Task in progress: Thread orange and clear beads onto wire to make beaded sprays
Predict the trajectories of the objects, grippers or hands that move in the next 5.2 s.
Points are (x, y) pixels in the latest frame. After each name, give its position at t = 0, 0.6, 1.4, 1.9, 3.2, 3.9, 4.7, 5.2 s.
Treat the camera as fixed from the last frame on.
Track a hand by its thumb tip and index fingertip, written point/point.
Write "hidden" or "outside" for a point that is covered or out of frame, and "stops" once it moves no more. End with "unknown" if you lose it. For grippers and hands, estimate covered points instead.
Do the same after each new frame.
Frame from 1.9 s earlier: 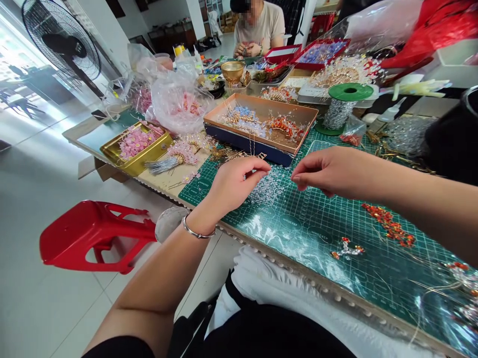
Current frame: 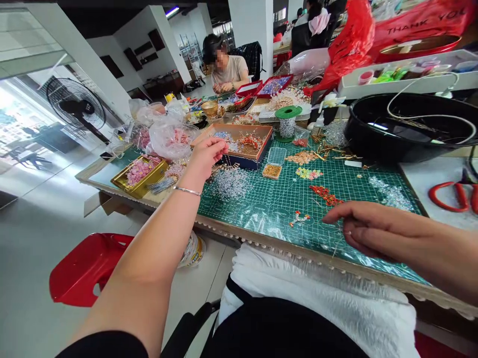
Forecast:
thin strands of clear beads: (336, 237) (345, 264) (427, 320) (436, 317) (455, 327) (456, 319) hidden hidden
left hand: (225, 143)/(224, 142) (356, 222)/(343, 222) (447, 313)/(404, 293) outside/(416, 305) (418, 306)/(406, 319) (436, 312)/(414, 322) (392, 311)/(394, 324) (440, 342)/(405, 347)
right hand: (348, 222)/(334, 226) (381, 287)/(349, 278) (440, 327)/(425, 313) (456, 336)/(436, 324) outside/(474, 347) outside/(467, 340) outside/(464, 308) (435, 351)/(403, 331)

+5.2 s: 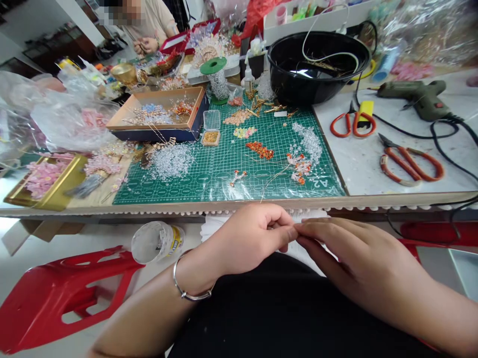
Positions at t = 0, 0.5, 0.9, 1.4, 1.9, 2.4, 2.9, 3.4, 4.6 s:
small orange and clear beaded wire spray: (238, 178) (238, 178) (238, 176) (214, 146) (230, 163) (316, 219) (317, 216) (318, 223) (317, 232)
thin strands of clear beads: hidden (288, 260) (302, 237) (306, 228) (337, 233) (303, 263) (302, 258) (298, 272) (292, 263)
left hand: (309, 234)/(291, 247) (289, 230)/(291, 229) (234, 178)/(234, 178) (207, 154)/(209, 151) (228, 172)/(221, 168) (310, 229)/(310, 229) (313, 222)/(319, 223) (311, 232)/(312, 238) (298, 213)/(296, 229)
right hand: (311, 240)/(295, 236) (311, 240)/(307, 246) (335, 229)/(328, 230) (338, 221)/(335, 226) (379, 229)/(372, 231) (326, 231)/(320, 239) (320, 233)/(311, 238) (311, 229)/(314, 207) (310, 235)/(314, 247)

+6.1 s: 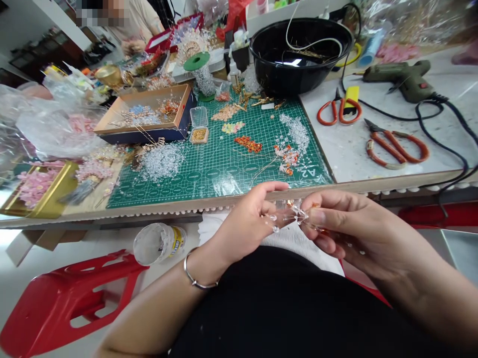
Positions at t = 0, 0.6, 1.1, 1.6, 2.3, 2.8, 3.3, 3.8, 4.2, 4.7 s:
small orange and clear beaded wire spray: (297, 210) (295, 239) (290, 250) (294, 228) (301, 194) (303, 196) (302, 223) (295, 261) (294, 222) (289, 231)
thin strands of clear beads: (278, 228) (272, 248) (275, 276) (275, 261) (291, 200) (284, 198) (323, 271) (305, 305) (294, 255) (275, 258)
left hand: (303, 214)/(290, 190) (290, 219)/(279, 219) (279, 190)/(282, 203) (286, 203)/(294, 208) (296, 215)/(300, 216) (296, 215)/(304, 210) (300, 216)/(282, 182) (288, 219)/(288, 230) (273, 192)/(269, 203) (273, 193)/(271, 202)
right hand: (303, 213)/(307, 219) (293, 246)/(304, 253) (292, 256)/(302, 268) (293, 222)/(305, 236) (306, 196)/(308, 205) (307, 195)/(310, 207) unknown

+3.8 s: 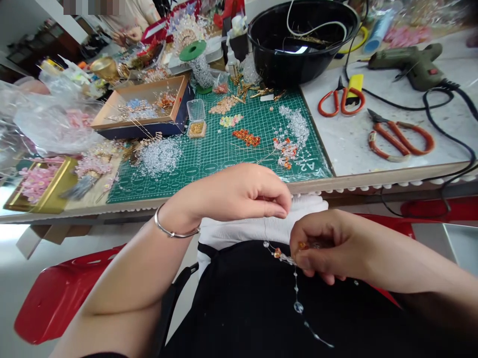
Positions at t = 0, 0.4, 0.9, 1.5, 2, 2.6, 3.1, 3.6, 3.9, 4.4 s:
small orange and clear beaded wire spray: (290, 255) (289, 216) (285, 225) (296, 224) (283, 227) (287, 221) (283, 229) (294, 196) (296, 205) (307, 205)
thin strands of clear beads: (297, 298) (288, 249) (269, 252) (276, 259) (269, 256) (267, 250) (277, 264) (295, 206) (280, 222) (317, 235)
left hand: (283, 213)/(282, 224) (268, 186)/(264, 197) (269, 187)/(267, 196) (269, 212)/(284, 215) (267, 211)/(266, 223) (276, 207)/(278, 215) (273, 192)/(273, 203) (286, 245)/(279, 256) (265, 221)/(260, 233) (247, 209)/(253, 208)
right hand: (297, 264)/(302, 267) (287, 222)/(293, 232) (281, 234)/(292, 245) (282, 233)/(295, 244) (281, 236)/(296, 248) (284, 225)/(295, 237) (279, 238)/(292, 250) (290, 201)/(297, 214) (298, 214)/(301, 223) (308, 210)/(308, 216)

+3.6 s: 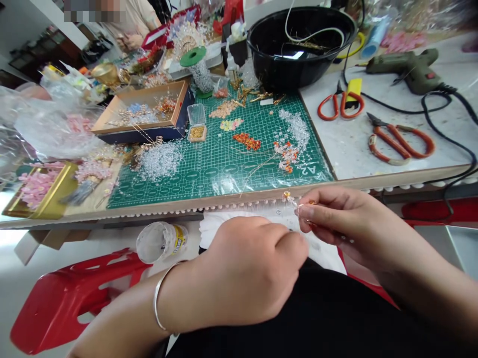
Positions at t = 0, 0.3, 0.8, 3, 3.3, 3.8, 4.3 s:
small orange and clear beaded wire spray: (297, 202) (299, 210) (310, 211) (287, 221) (283, 221) (270, 202) (270, 195)
thin strands of clear beads: (298, 212) (284, 227) (322, 241) (299, 261) (293, 260) (277, 241) (269, 214)
left hand: (291, 252)/(283, 263) (268, 226)/(263, 238) (249, 214)/(255, 213) (289, 231)/(282, 230) (286, 231)/(279, 232) (271, 215)/(267, 215) (263, 200)/(269, 203)
right hand: (294, 207)/(300, 220) (302, 221)/(305, 229) (312, 216)/(312, 222) (293, 217)/(296, 225) (290, 211)/(295, 225) (323, 187)/(314, 181) (269, 207)/(264, 215)

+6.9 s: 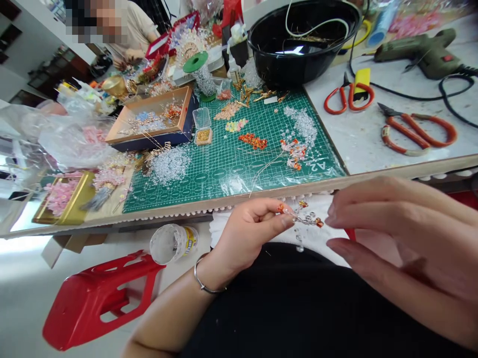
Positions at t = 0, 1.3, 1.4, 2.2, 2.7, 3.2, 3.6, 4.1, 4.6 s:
small orange and clear beaded wire spray: (301, 217) (303, 221) (305, 222) (310, 243) (301, 251) (314, 223) (309, 224) (304, 231) (304, 229)
thin strands of clear beads: (300, 238) (320, 265) (313, 260) (345, 288) (332, 292) (328, 257) (332, 263) (319, 259) (320, 258)
left hand: (302, 221)/(292, 218) (307, 232)/(290, 228) (299, 226)/(291, 230) (304, 244)/(311, 253) (294, 223)/(292, 231) (307, 244)/(306, 259) (295, 243)/(299, 253) (278, 237)/(295, 244) (281, 243)/(301, 244)
right hand: (334, 242)/(328, 231) (300, 222)/(313, 241) (304, 225)/(320, 244) (307, 243)/(328, 260) (300, 253)/(326, 269) (301, 224)/(314, 243) (310, 224)/(326, 243) (308, 230)/(309, 243) (305, 227)/(318, 246)

